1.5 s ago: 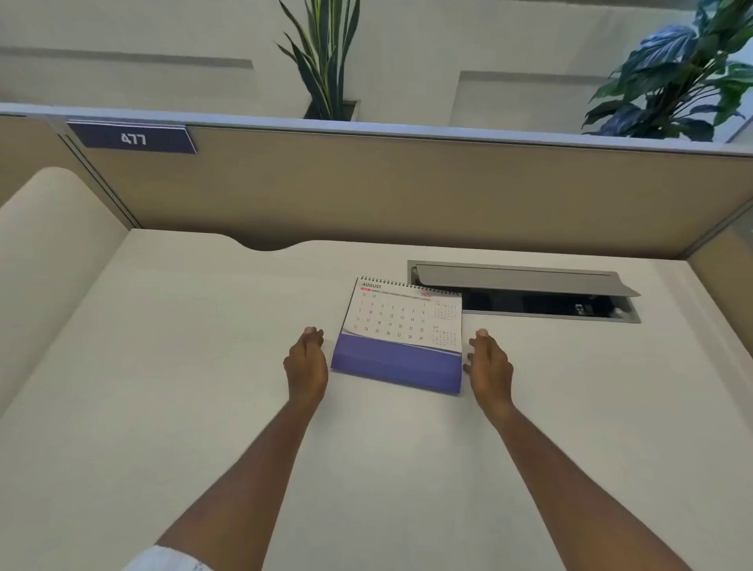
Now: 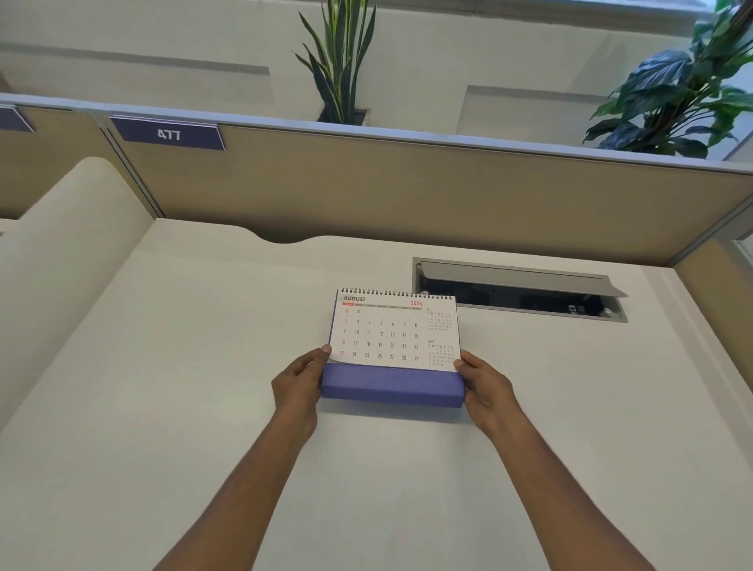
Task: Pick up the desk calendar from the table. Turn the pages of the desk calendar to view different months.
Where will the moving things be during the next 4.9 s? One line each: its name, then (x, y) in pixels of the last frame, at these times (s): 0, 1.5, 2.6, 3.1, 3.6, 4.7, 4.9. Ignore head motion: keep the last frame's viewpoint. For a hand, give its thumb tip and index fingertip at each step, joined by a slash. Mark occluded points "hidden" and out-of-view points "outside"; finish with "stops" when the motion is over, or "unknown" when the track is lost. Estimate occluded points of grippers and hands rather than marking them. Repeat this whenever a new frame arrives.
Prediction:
spiral desk calendar with blue base: (393, 346) (366, 464) (362, 468) (357, 465) (357, 472) (354, 481) (353, 486)
left hand: (329, 351)/(327, 354) (255, 440)/(295, 427) (248, 440)/(289, 424) (247, 437)/(287, 423) (246, 438)/(287, 425) (241, 449)/(283, 434) (239, 448)/(282, 436)
right hand: (454, 367)/(454, 356) (472, 484)/(470, 463) (468, 499)/(476, 482) (465, 501)/(476, 495) (473, 485)/(471, 513) (476, 508)/(470, 490) (494, 533)/(458, 514)

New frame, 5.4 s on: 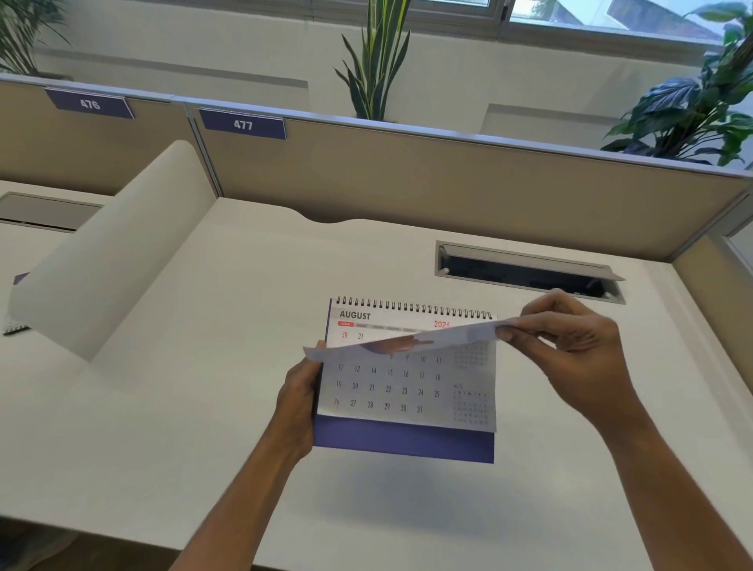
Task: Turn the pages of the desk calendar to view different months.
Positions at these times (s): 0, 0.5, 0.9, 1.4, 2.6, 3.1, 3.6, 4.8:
spiral desk calendar with blue base: (407, 379) (415, 389) (418, 396) (402, 380) (401, 343) (397, 341) (397, 339) (418, 368)
left hand: (326, 350)/(352, 347) (326, 345)/(355, 349) (326, 348)/(354, 351) (313, 342)/(339, 343) (318, 314)/(342, 313) (315, 314)/(340, 312) (314, 313)/(338, 310) (328, 330)/(356, 330)
right hand: (506, 337)/(499, 324) (529, 237)/(529, 238) (487, 283)/(484, 283) (443, 357)/(435, 364) (479, 374)/(488, 373) (473, 371)/(483, 368) (476, 366)/(473, 359) (529, 219)/(533, 206)

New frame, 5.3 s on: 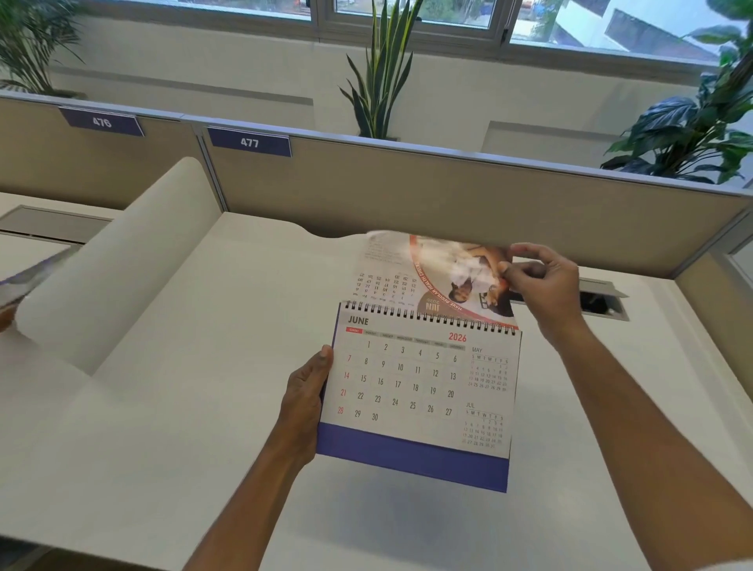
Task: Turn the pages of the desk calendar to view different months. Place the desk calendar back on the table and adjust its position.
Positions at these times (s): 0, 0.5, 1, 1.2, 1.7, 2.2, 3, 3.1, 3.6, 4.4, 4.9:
spiral desk calendar with blue base: (421, 394) (415, 384) (401, 369) (400, 371) (398, 371) (387, 367) (372, 368) (373, 368) (375, 374) stops
left hand: (328, 348)/(353, 348) (321, 340)/(347, 340) (310, 334)/(337, 334) (309, 335)/(335, 334) (312, 340)/(338, 339) (311, 340)/(334, 349) (296, 357)/(327, 354) (299, 357)/(329, 355) (312, 394)/(323, 388) (307, 393)/(312, 390) (303, 393)/(312, 386)
right hand: (500, 266)/(507, 252) (479, 339)/(472, 345) (479, 351)/(455, 357) (484, 349)/(458, 356) (477, 346)/(458, 342) (454, 349)/(448, 331) (450, 333)/(427, 336) (448, 333)/(426, 337) (433, 373)/(424, 372) (434, 376)/(431, 377) (435, 380)/(431, 383)

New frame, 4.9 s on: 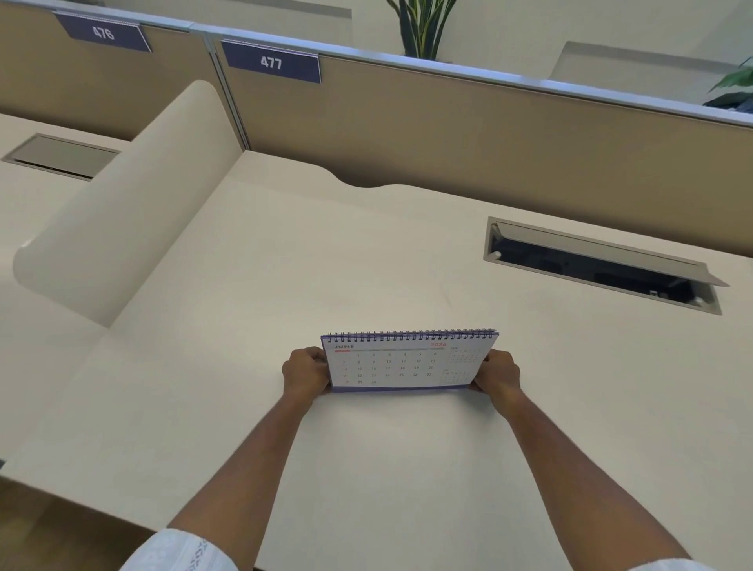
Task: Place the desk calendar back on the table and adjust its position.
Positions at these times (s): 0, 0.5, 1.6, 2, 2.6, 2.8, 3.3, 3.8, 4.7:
spiral desk calendar with blue base: (407, 361) (404, 361) (407, 357) (406, 354) (365, 282) (336, 250) (282, 203) (267, 195) (260, 188)
left hand: (323, 369)/(333, 363) (326, 391)/(339, 373) (324, 393)/(328, 355) (324, 395)/(327, 355) (293, 334)/(290, 292) (269, 305)/(267, 262) (228, 259)/(228, 221) (220, 247)/(215, 211) (217, 243)/(207, 212)
right hand: (473, 369)/(468, 370) (467, 388)/(460, 366) (470, 393)/(461, 356) (474, 389)/(460, 354) (431, 311)/(419, 277) (405, 277)/(390, 244) (346, 225)/(333, 201) (329, 212)/(314, 191) (323, 214)/(313, 185)

